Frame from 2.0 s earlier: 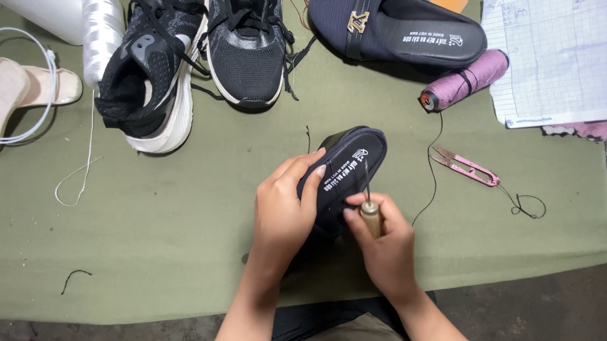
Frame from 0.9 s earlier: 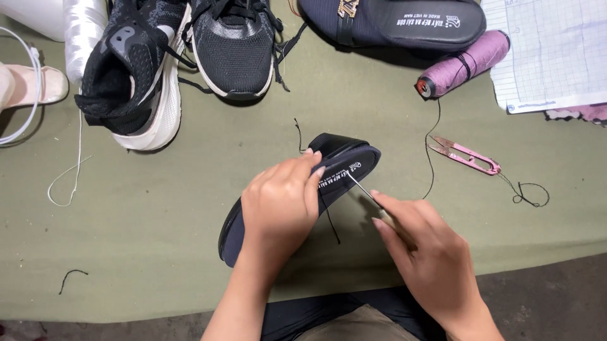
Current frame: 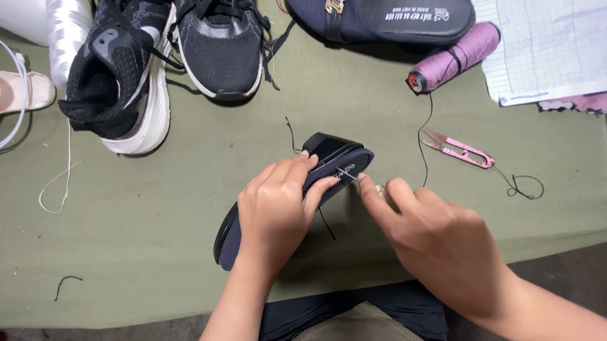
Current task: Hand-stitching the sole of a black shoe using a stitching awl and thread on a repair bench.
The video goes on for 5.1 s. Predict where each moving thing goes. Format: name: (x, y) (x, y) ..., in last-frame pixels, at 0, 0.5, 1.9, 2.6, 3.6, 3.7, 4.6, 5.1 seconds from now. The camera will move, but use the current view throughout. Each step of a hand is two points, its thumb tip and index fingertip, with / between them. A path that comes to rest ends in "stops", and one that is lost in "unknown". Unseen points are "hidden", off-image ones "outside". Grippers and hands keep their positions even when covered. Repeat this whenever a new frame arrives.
wooden-handled stitching awl: (379, 192) (366, 180) (356, 195) (374, 180) (379, 181) (379, 181) (370, 182) (367, 186)
left hand: (332, 178)/(312, 162) (299, 149)/(297, 158) (299, 152)/(297, 161) (308, 157)/(298, 161) (305, 150)/(298, 160) stops
right hand: (416, 201)/(369, 182) (397, 192)/(353, 168) (362, 198)/(349, 174) (396, 179)/(358, 166) (421, 202)/(359, 167) (424, 200)/(358, 168) (412, 200)/(364, 176) (393, 188)/(367, 177)

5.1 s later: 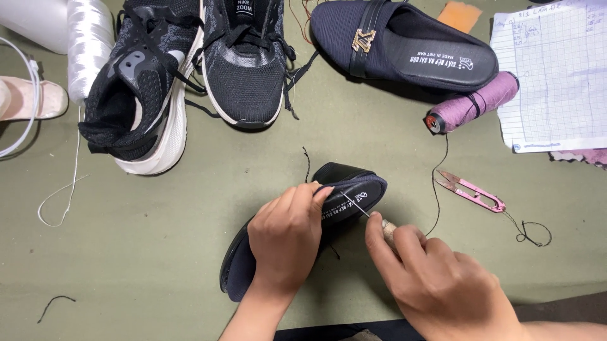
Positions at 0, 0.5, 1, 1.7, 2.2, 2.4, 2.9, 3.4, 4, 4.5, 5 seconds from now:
wooden-handled stitching awl: (387, 229) (393, 227) (393, 225) (392, 227) (384, 229) (383, 233) (387, 234) (388, 233) (387, 233) (386, 231) (400, 250)
left hand: (325, 189)/(317, 196) (325, 187)/(315, 193) (328, 186)/(316, 189) (324, 187)/(316, 191) (314, 179)/(314, 191) (312, 180)/(314, 191) (319, 184)/(317, 193) (323, 184)/(316, 189) (328, 186)/(319, 191) (330, 186)/(319, 191) (335, 211)/(343, 207)
right hand: (413, 234)/(387, 220) (430, 244)/(387, 213) (421, 235)/(387, 212) (417, 235)/(385, 216) (391, 229)/(379, 223) (396, 239)/(378, 223) (397, 240)/(379, 224) (391, 237)/(378, 222) (391, 238)/(379, 218) (392, 231)/(379, 218) (403, 249)/(387, 233)

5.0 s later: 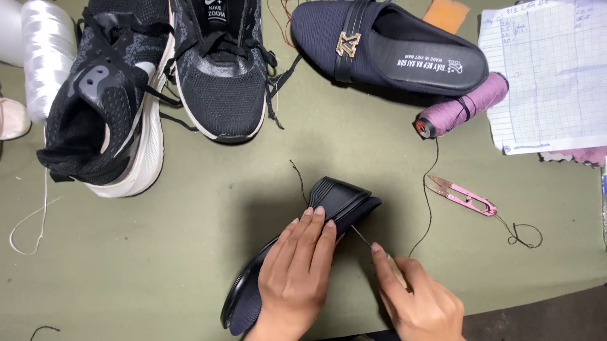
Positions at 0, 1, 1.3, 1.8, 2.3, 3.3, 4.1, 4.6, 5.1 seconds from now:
black slip-on shoe with gold buckle: (300, 251) (300, 246) (300, 251) (303, 251) (303, 238) (308, 227) (302, 218) (298, 220) (294, 220)
wooden-handled stitching awl: (391, 264) (380, 258) (380, 264) (384, 265) (384, 267) (390, 265) (380, 253) (374, 245) (379, 258)
left hand: (323, 233)/(330, 227) (324, 210)/(323, 209) (321, 211)/(322, 208) (343, 223)/(332, 214) (342, 216)/(335, 214) (335, 212)/(335, 210) (321, 197)/(322, 202) (319, 193)/(315, 205) (313, 193)/(313, 203)
right hand: (394, 262)/(377, 248) (379, 273)/(363, 235) (384, 263)/(358, 233) (388, 277)/(366, 243) (402, 274)/(366, 240) (384, 269)/(372, 248) (400, 254)/(359, 231) (368, 249)/(358, 227) (367, 260)/(358, 235)

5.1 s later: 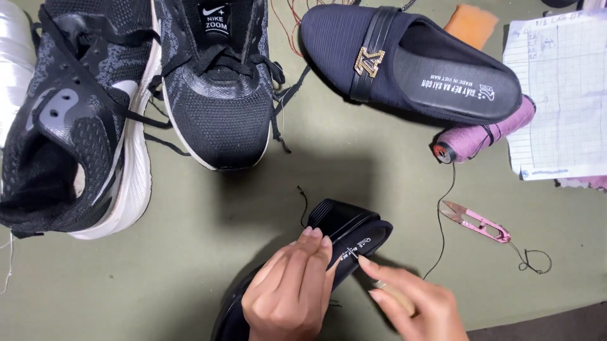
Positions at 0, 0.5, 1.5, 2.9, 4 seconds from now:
wooden-handled stitching awl: (388, 291) (383, 283) (370, 274) (383, 272) (379, 268)
left hand: (326, 241)/(325, 249) (324, 239)/(323, 253) (337, 254)/(329, 246) (321, 238)/(320, 249) (321, 241)/(321, 246)
right hand: (375, 292)/(364, 265) (375, 288)/(365, 262) (370, 276)/(346, 254) (381, 265)/(354, 255) (374, 266)/(362, 246)

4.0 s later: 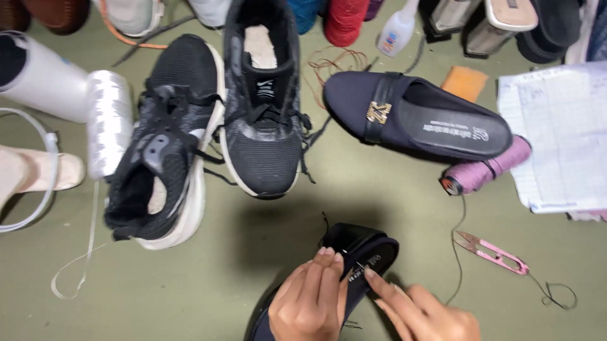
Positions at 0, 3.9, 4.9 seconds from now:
black slip-on shoe with gold buckle: (324, 287) (321, 311) (325, 309)
wooden-handled stitching awl: (394, 292) (409, 313) (398, 300)
right hand: (389, 290)/(377, 270) (446, 328)/(420, 294) (408, 303)/(391, 300)

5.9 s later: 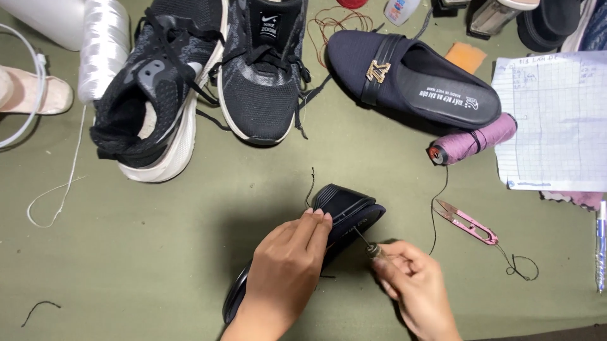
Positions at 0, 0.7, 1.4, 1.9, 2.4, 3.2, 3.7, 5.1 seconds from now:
wooden-handled stitching awl: (377, 253) (373, 253) (374, 253) (377, 267) (376, 267) (377, 266) (372, 268) (359, 274)
black stitching thread: (312, 187) (312, 187) (312, 187) (308, 190) (336, 216) (356, 222) (342, 225) (333, 218)
left hand: (318, 223)/(326, 219) (315, 222)/(323, 219) (319, 221)/(325, 222) (326, 241)/(323, 224) (334, 216)/(325, 220) (351, 212)/(346, 221) (353, 244)/(332, 256) (340, 231)/(327, 237)
right hand: (375, 260)/(376, 257) (373, 257)/(378, 262) (376, 253)/(375, 260) (369, 276)/(369, 259) (367, 272)/(368, 264) (367, 271)/(369, 265) (376, 262)/(355, 260) (360, 270)/(353, 273)

